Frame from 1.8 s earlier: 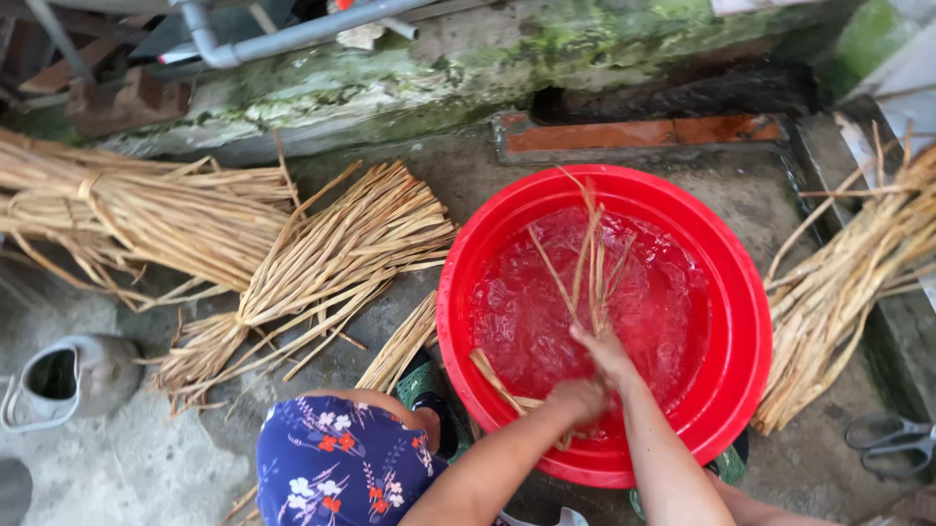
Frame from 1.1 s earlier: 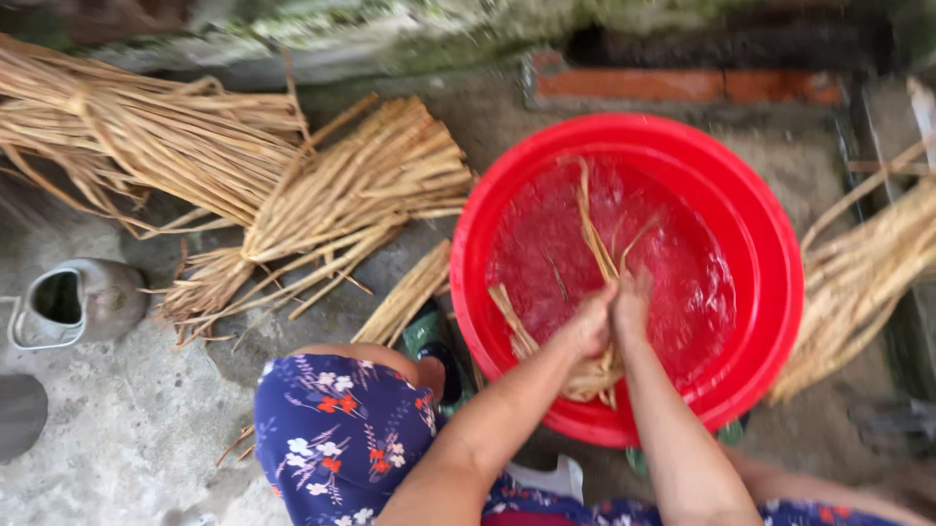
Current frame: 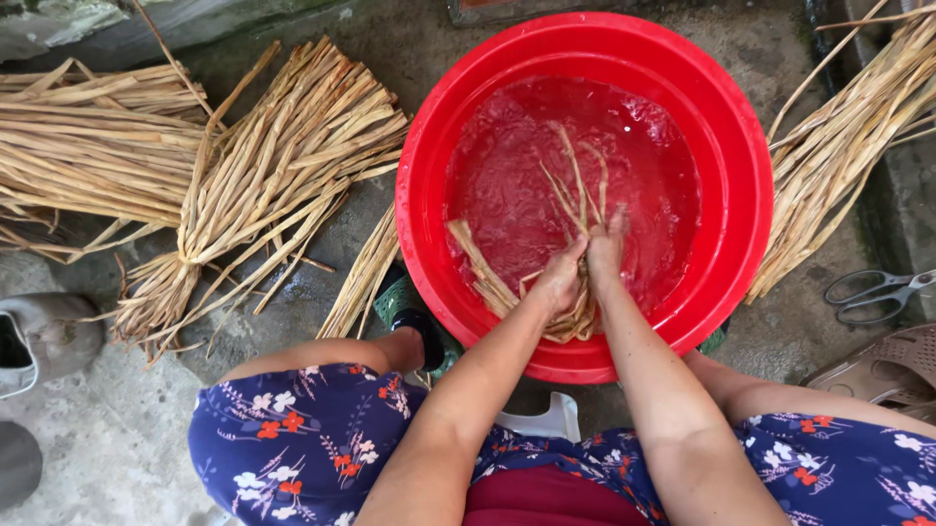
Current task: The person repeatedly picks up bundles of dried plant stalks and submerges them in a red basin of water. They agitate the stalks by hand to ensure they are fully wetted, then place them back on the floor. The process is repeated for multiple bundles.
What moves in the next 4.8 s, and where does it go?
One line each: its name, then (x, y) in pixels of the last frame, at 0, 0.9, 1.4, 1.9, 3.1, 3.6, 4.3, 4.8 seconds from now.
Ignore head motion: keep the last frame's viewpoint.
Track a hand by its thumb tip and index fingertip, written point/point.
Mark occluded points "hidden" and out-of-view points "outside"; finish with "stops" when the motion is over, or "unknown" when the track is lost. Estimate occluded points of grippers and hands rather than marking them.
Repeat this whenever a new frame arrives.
small bunch of bent wet stalks: (576, 278) (533, 301) (573, 290) (547, 182) (524, 173) (519, 168) (525, 191) (532, 183)
left hand: (581, 228)/(597, 232) (533, 217)/(547, 219) (598, 212)/(581, 204) (527, 193)/(490, 160) (510, 206)/(535, 210) (521, 203)/(548, 221) (539, 250)/(532, 256) (532, 232)/(532, 237)
right hand: (587, 212)/(588, 209) (526, 237)/(546, 203) (598, 204)/(605, 186) (600, 208)/(603, 207) (512, 238)/(523, 226) (530, 229)/(530, 213) (578, 247)/(574, 245) (584, 244)/(580, 243)

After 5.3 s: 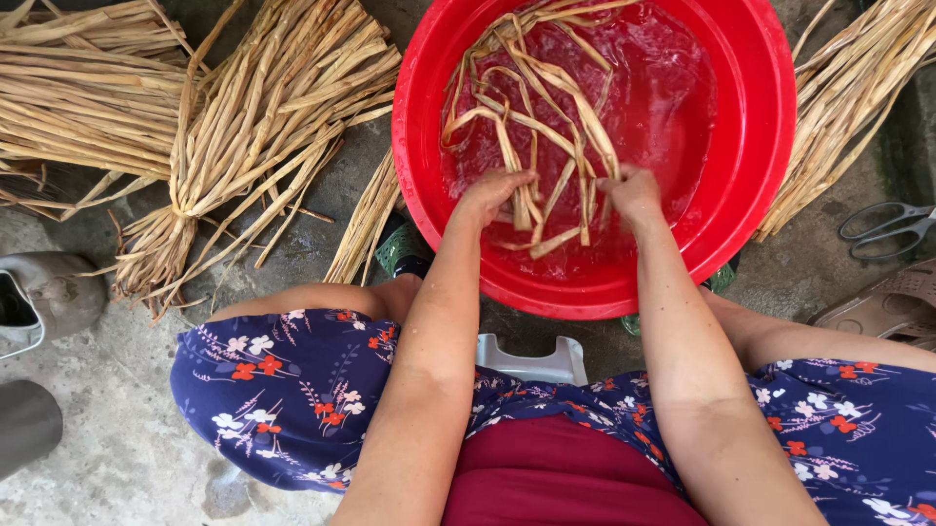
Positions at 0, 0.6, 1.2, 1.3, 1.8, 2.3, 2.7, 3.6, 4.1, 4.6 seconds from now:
small bunch of bent wet stalks: (535, 124) (543, 116) (555, 107) (549, 102) (555, 105) (560, 112) (554, 123) (542, 111) (551, 97) (559, 99)
left hand: (528, 181)/(523, 190) (542, 244)/(525, 231) (531, 181)/(526, 202) (529, 182)/(530, 197) (545, 192)/(549, 205) (562, 189)/(567, 202) (572, 227)/(574, 230) (548, 195)/(549, 207) (570, 196)/(574, 196) (563, 157)/(574, 171)
right hand: (596, 183)/(605, 169) (562, 192)/(558, 195) (545, 203)/(539, 203) (570, 193)/(574, 196) (595, 191)/(596, 189) (560, 216)/(572, 212) (590, 217)/(595, 224) (575, 206)/(571, 196) (582, 189)/(577, 199) (534, 238)/(539, 229)

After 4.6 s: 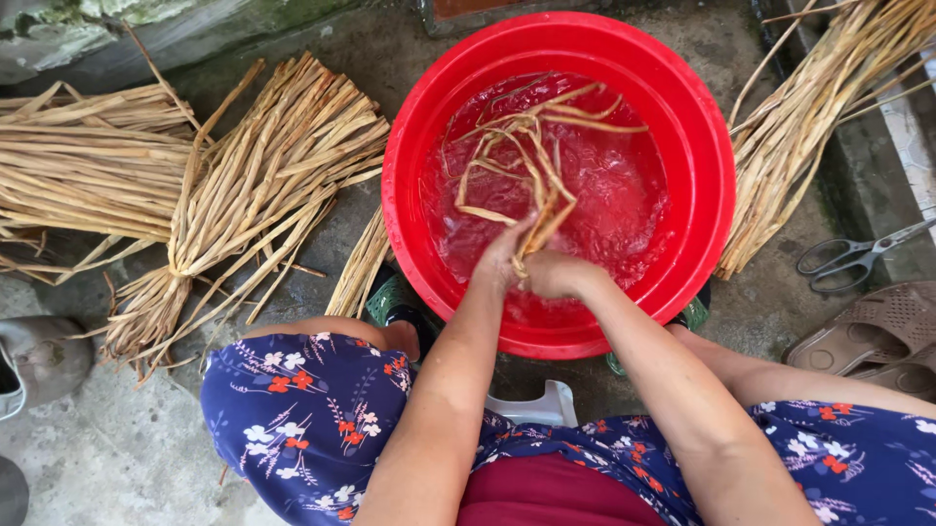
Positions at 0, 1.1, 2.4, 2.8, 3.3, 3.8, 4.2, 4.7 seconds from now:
small bunch of bent wet stalks: (534, 161) (527, 167) hidden (782, 177) hidden hidden hidden hidden
slim bundle of straight dried stalks: (360, 264) (360, 264) (360, 264) (360, 264) (360, 264) (360, 264) (317, 319) (391, 265)
left hand: (541, 210)/(552, 223) (549, 237)/(540, 245) (481, 179)/(490, 178) (442, 160)/(451, 157) (236, 129)/(233, 114) (378, 363)/(327, 316) (352, 326)/(333, 332) unknown
right hand: (519, 285)/(523, 277) (548, 273)/(552, 278) outside (740, 220)/(758, 218) (757, 180)/(782, 183) (673, 177)/(675, 165) (668, 204)/(665, 196) (624, 144)/(621, 132)

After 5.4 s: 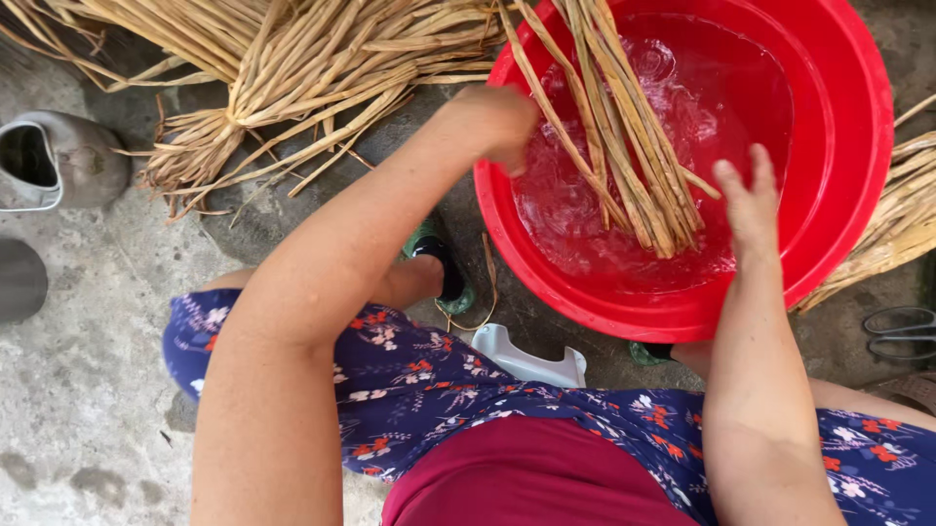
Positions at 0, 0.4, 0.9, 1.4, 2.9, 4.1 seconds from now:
slim bundle of straight dried stalks: (622, 124) (567, 114) (619, 118) (700, 84) (647, 102) (636, 114)
single dried stalk: (491, 281) (494, 294) (490, 278) outside hidden hidden
left hand: (507, 170)/(498, 150) (503, 277)/(495, 273) (490, 225)/(486, 236) (565, 51)/(580, 27) (604, 171)/(618, 191) (633, 193)/(623, 178)
right hand: (720, 160)/(759, 138) (563, 211)/(580, 185) (624, 228)/(625, 216) (651, 161)/(670, 149) (607, 194)/(604, 188) (617, 204)/(636, 172)

